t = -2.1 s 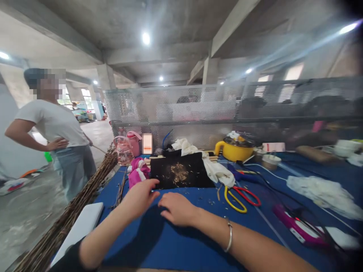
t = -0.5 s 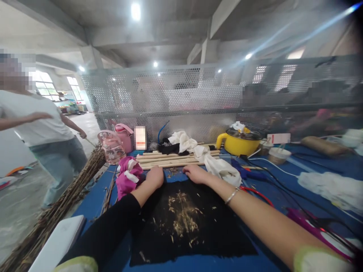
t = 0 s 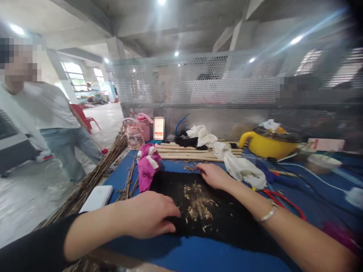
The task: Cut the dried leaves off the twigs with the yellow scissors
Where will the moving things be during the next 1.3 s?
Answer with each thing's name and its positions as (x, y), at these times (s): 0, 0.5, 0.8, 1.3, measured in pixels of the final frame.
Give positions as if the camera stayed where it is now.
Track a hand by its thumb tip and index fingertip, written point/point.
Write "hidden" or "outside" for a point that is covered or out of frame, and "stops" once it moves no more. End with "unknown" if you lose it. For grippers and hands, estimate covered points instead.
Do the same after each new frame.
left hand: (175, 232)/(182, 224) (50, 227)/(47, 213) (55, 231)/(54, 230) (74, 203)/(68, 207)
right hand: (202, 174)/(197, 173) (182, 237)/(181, 235) (133, 254)/(127, 240) (106, 224)/(111, 217)

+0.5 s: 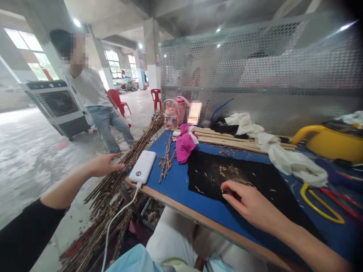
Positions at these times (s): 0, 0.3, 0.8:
left hand: (125, 164)/(119, 157) (126, 168)/(123, 169) (134, 155)/(128, 158)
right hand: (225, 194)/(223, 195) (185, 192)/(178, 184) (161, 171)/(162, 169)

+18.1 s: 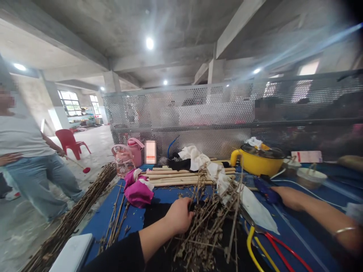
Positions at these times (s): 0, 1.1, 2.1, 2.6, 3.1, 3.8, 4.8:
black cloth mat: (196, 238) (196, 238) (197, 259) (196, 255) (197, 261) (198, 251) (196, 249)
yellow and red handled scissors: (262, 240) (262, 240) (290, 267) outside outside outside outside
bunch of twigs with dried leaves: (205, 219) (191, 211) (199, 232) stops
white rag: (247, 198) (247, 198) (247, 198) (247, 198) (247, 198) (231, 191) (227, 178)
left hand: (193, 213)/(193, 208) (189, 224)/(194, 202) (178, 203)/(176, 201) (181, 188)/(180, 189) (178, 206)/(177, 201) (173, 208)/(174, 204) (167, 209)/(168, 201)

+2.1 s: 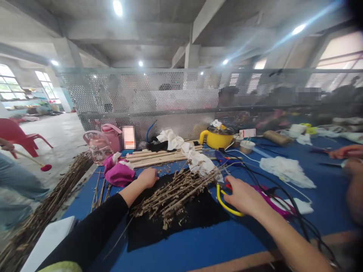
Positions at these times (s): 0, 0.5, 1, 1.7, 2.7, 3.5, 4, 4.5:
black cloth mat: (173, 212) (172, 210) (173, 212) (174, 206) (172, 206) (167, 190) stops
yellow and red handled scissors: (226, 195) (253, 215) (247, 214) (239, 212) stops
bunch of twigs with dried leaves: (175, 193) (175, 193) (175, 193) (175, 193) (175, 193) (167, 181) (171, 180) (171, 180)
white rag: (201, 162) (201, 162) (201, 162) (198, 162) (196, 153) stops
left hand: (158, 177)/(156, 176) (160, 165)/(159, 166) (157, 179)/(157, 176) (154, 182)/(154, 178) (149, 183)/(149, 177) (144, 171)/(144, 169) (123, 203)/(121, 217) unknown
right hand: (229, 195)/(225, 184) (265, 228)/(254, 209) unknown

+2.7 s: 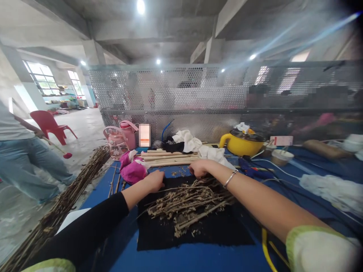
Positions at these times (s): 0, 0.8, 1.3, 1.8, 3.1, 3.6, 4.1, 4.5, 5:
black cloth mat: (187, 214) (184, 196) (186, 200) stops
yellow and red handled scissors: (268, 242) (268, 242) (268, 242) (268, 242) (284, 243) (254, 216) (226, 202) (226, 202) (220, 204)
bunch of twigs with dried leaves: (187, 202) (183, 187) (189, 186) (189, 186) (196, 179) (190, 174) (188, 191) (187, 191) (183, 191)
left hand: (163, 185)/(164, 178) (160, 173)/(160, 170) (138, 204)/(135, 219) unknown
right hand: (200, 177)/(194, 178) (202, 168)/(195, 165) (191, 253)/(191, 247) (179, 206)/(181, 203) (294, 265)/(275, 225) (245, 197)/(239, 215) (209, 199)/(219, 209) (208, 200)/(219, 209) (199, 196)/(213, 211)

